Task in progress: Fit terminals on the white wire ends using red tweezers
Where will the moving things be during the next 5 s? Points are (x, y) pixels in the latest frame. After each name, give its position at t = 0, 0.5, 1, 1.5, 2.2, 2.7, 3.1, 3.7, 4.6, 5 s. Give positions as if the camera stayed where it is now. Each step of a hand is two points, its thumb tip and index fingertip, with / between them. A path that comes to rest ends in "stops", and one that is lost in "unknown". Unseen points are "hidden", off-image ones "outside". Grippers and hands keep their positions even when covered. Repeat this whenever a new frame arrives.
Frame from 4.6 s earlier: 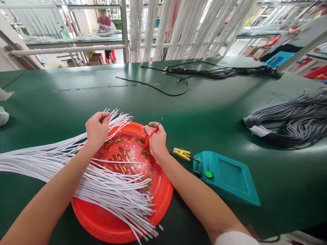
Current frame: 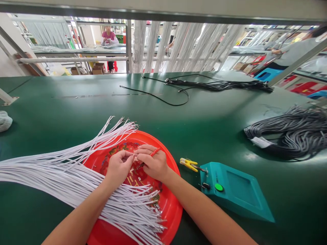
red-handled tweezers: (153, 154) (153, 151) (145, 156) (149, 154) (151, 156) (154, 152) (147, 157) (143, 163) (145, 163) (143, 159)
right hand: (140, 158)/(135, 162) (142, 144)/(147, 142) (137, 153)/(138, 152) (137, 152)/(142, 147) (143, 161)/(135, 162) (144, 145)/(146, 143) (137, 152)/(140, 147) (141, 158)/(137, 157) (138, 153)/(140, 150) (139, 155)/(138, 154)

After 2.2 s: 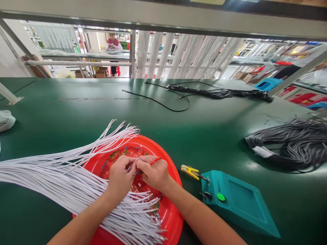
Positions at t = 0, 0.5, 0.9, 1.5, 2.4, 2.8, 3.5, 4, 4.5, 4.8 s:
red-handled tweezers: (153, 162) (155, 158) (149, 162) (144, 168) (146, 168) (145, 164) (145, 164) (141, 168) stops
white wire: (133, 163) (135, 158) (134, 159) (134, 162) (133, 158) (133, 159) (135, 156) (135, 158) stops
left hand: (135, 162)/(138, 163) (134, 160)/(136, 161) (134, 160)/(136, 162) (133, 162)/(137, 164) (132, 159)/(136, 160) (132, 160)/(135, 160) (135, 157)/(135, 155) (137, 160)/(136, 160) stops
right hand: (144, 166)/(136, 167) (145, 150)/(148, 148) (138, 156)/(142, 151) (142, 163)/(138, 162) (139, 158)/(142, 155) (141, 160)/(139, 159) (137, 160)/(139, 158) (136, 165)/(139, 165) (138, 167)/(138, 165) (138, 168)/(137, 165)

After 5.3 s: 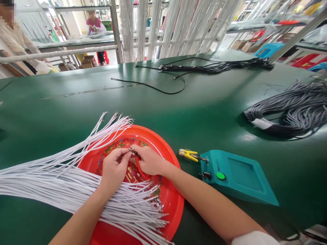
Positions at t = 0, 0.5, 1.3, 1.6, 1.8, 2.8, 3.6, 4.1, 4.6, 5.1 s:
red-handled tweezers: (137, 161) (137, 161) (144, 149) (147, 147) (148, 149) (142, 155) stops
right hand: (136, 158)/(133, 157) (136, 159)/(132, 157) (139, 150)/(137, 148) (137, 143)/(139, 139) (136, 144)/(139, 140) (135, 148)/(137, 147) (134, 147)/(138, 147) (136, 149)/(138, 150) (137, 151)/(135, 150) (135, 147)/(137, 146)

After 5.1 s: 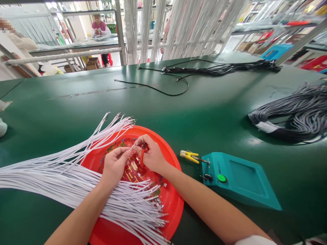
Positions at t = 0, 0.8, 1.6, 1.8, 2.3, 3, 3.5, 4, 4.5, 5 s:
red-handled tweezers: (142, 153) (137, 158) (144, 151) (147, 150) (145, 151) (144, 151) (147, 150) (138, 158) (137, 157) (138, 155)
left hand: (133, 150)/(132, 151) (132, 152)/(131, 152) (128, 149)/(128, 149) (131, 150)/(129, 149) (132, 150)/(131, 152) (135, 152)/(134, 158) (133, 150)/(131, 150) stops
right hand: (136, 147)/(138, 146) (132, 157)/(134, 156) (139, 144)/(139, 141) (136, 145)/(139, 140) (134, 146)/(138, 143) (136, 145)/(138, 143) (137, 143)/(140, 141) (138, 155)/(133, 148) stops

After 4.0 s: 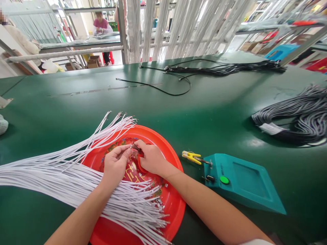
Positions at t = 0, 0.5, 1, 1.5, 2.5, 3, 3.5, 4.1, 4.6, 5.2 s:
red-handled tweezers: (139, 158) (139, 157) (139, 155) (148, 152) (139, 156) (139, 157) (147, 153) (145, 155) (142, 158) (143, 154)
right hand: (139, 154)/(134, 148) (140, 154)/(136, 149) (139, 152)/(135, 149) (137, 145)/(140, 143) (142, 155)/(135, 149) (141, 152)/(136, 149) (138, 146)/(138, 144) (138, 145)/(140, 146) (135, 149)/(136, 148) (134, 149)/(137, 147)

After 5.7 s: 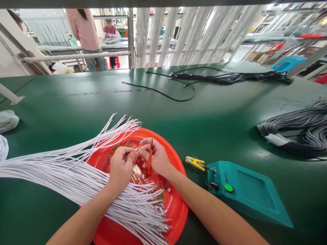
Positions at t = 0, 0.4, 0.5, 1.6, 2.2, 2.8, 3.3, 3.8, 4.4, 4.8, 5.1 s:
red-handled tweezers: (150, 156) (149, 159) (148, 158) (147, 158) (152, 152) (153, 151) (152, 153) (147, 155) (156, 148) (158, 144) (158, 145)
white wire: (134, 151) (135, 150) (135, 151) (135, 152) (133, 150) (137, 151) (136, 152) (134, 152) (127, 116) hidden hidden
left hand: (132, 152)/(133, 151) (134, 152)/(135, 151) (134, 152)/(135, 152) (134, 153)/(135, 153) (134, 151)/(134, 152) (137, 153)/(138, 154) (136, 153)/(138, 154) (134, 152)/(136, 154) (126, 119)/(129, 119) (127, 145)/(128, 143) (124, 184)/(120, 186)
right hand: (139, 152)/(141, 145) (141, 150)/(143, 145) (142, 151)/(142, 148) (142, 151)/(140, 150) (146, 145)/(146, 143) (145, 144)/(149, 144) (143, 146)/(146, 142) (146, 155)/(139, 150) (150, 140)/(151, 140) (153, 137)/(154, 136) (152, 138)/(154, 137)

